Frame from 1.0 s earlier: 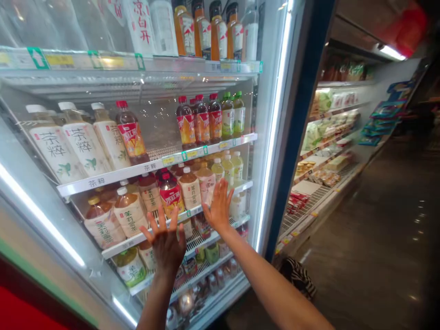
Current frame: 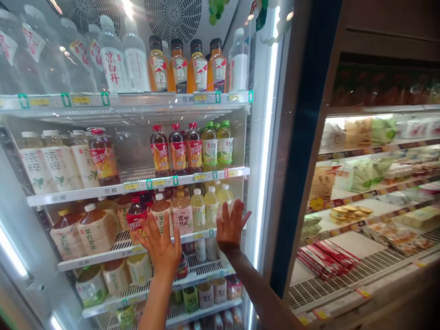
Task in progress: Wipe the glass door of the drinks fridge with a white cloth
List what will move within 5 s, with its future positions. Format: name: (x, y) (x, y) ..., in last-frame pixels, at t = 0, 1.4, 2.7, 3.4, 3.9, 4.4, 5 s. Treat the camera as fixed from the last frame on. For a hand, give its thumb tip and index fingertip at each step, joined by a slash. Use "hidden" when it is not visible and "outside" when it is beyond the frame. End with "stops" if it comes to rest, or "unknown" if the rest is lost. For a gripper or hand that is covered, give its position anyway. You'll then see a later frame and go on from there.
white cloth: hidden (94, 231) (168, 233) (171, 210) (160, 246) (164, 230) (180, 208)
left hand: (175, 228)/(166, 213) (67, 259)/(54, 241) (149, 236)/(145, 221) (148, 238)/(148, 223) (149, 237)/(149, 222) (149, 238)/(148, 223) (148, 241)/(148, 227)
right hand: (219, 219)/(224, 204) (97, 241)/(86, 226) (167, 235)/(163, 220) (168, 220)/(166, 207) (162, 239)/(159, 226) (160, 233)/(157, 218) (177, 222)/(181, 208)

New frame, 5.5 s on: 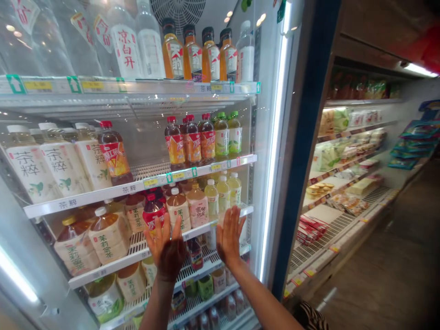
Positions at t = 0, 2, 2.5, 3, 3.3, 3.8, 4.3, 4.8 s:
white cloth: (224, 223) (195, 193) (191, 186) (192, 244) (197, 248) (198, 263) (215, 238) (239, 214)
left hand: (178, 233)/(179, 219) (178, 236)/(179, 221) (178, 235)/(179, 219) (179, 251)/(181, 237) (179, 260)/(182, 245) (179, 261)/(183, 247) (194, 263)/(201, 248) (207, 249)/(213, 234)
right hand: (221, 219)/(231, 204) (191, 212)/(193, 194) (189, 202)/(190, 183) (192, 243)/(190, 229) (197, 254)/(190, 240) (201, 259)/(198, 248) (212, 246)/(216, 233) (234, 224)/(242, 210)

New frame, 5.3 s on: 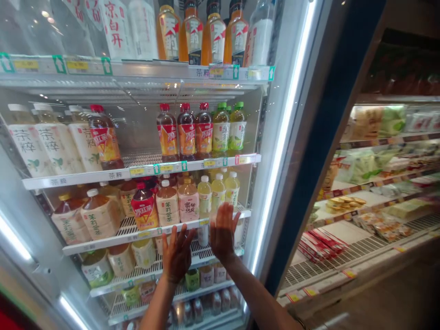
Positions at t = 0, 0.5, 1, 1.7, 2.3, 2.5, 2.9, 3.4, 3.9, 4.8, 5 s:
white cloth: (215, 218) (178, 239) (122, 226) (75, 230) (107, 193) (106, 225) (157, 209) (212, 175) (246, 164) (164, 184) (133, 180)
left hand: (187, 244)/(193, 231) (149, 238)/(148, 226) (89, 234)/(73, 222) (71, 235)/(54, 221) (75, 231)/(52, 219) (85, 226)/(62, 213) (122, 214)/(109, 198) (170, 204)/(168, 187) (214, 188)/(221, 167) (141, 204)/(132, 182) (111, 210)/(96, 189)
right hand: (214, 227)/(221, 213) (184, 235)/(183, 221) (129, 233)/(114, 217) (87, 230)/(69, 216) (111, 211)/(91, 195) (123, 219)/(99, 211) (169, 205)/(149, 195) (213, 186)/(206, 170) (242, 173)/(250, 153) (168, 191)/(156, 172) (139, 193)/(125, 173)

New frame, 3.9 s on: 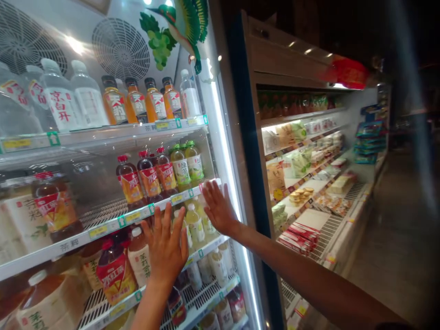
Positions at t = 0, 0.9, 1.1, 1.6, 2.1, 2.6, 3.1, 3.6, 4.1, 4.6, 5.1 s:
white cloth: (207, 197) (132, 242) (94, 250) outside outside (88, 274) (148, 276) (190, 221) (193, 195) (147, 236) (66, 313)
left hand: (184, 229)/(183, 210) (106, 275)/(91, 254) (65, 300)/(42, 280) outside outside outside/(3, 320) (123, 271)/(111, 252) (161, 250)/(156, 229) (157, 256)/(152, 235) (97, 295)/(86, 274) outside
right hand: (207, 206)/(206, 188) (138, 248)/(120, 234) (103, 263)/(82, 246) outside outside (102, 281)/(74, 271) (158, 264)/(137, 259) (191, 229)/(184, 214) (192, 211)/(192, 193) (147, 252)/(143, 233) (78, 305)/(61, 288)

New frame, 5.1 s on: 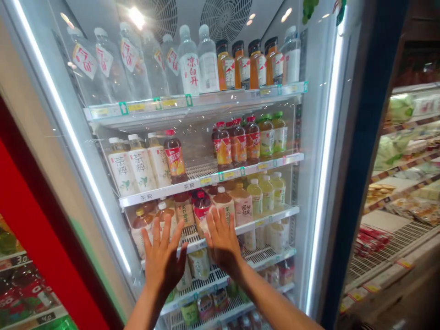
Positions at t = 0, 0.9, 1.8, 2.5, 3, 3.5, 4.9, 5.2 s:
white cloth: (208, 223) (221, 228) (304, 186) (270, 203) (224, 205) (184, 181) (296, 174) (301, 176)
left hand: (183, 242)/(181, 221) (192, 238)/(191, 219) (284, 209)/(291, 190) unknown
right hand: (207, 222)/(209, 205) (219, 225)/(221, 208) (297, 195)/(310, 177) (264, 206)/(271, 188) (221, 208)/(226, 190) (181, 208)/(182, 188) (288, 176)/(302, 156) (294, 176)/(311, 156)

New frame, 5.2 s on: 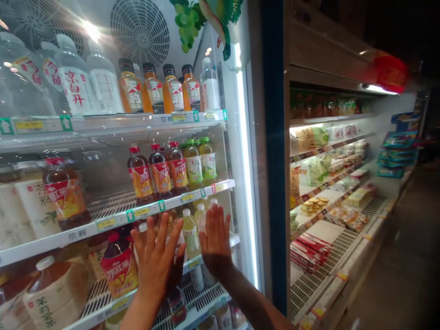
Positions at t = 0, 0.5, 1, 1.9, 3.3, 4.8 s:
white cloth: (207, 220) (146, 228) (30, 242) (44, 304) (186, 226) (74, 243)
left hand: (182, 242)/(180, 221) (104, 269)/(88, 249) outside (10, 326)/outside (159, 246)/(153, 224) outside
right hand: (206, 216)/(212, 197) (148, 239)/(143, 219) (27, 285)/outside (69, 292)/(30, 285) (193, 222)/(185, 205) (58, 296)/(42, 257)

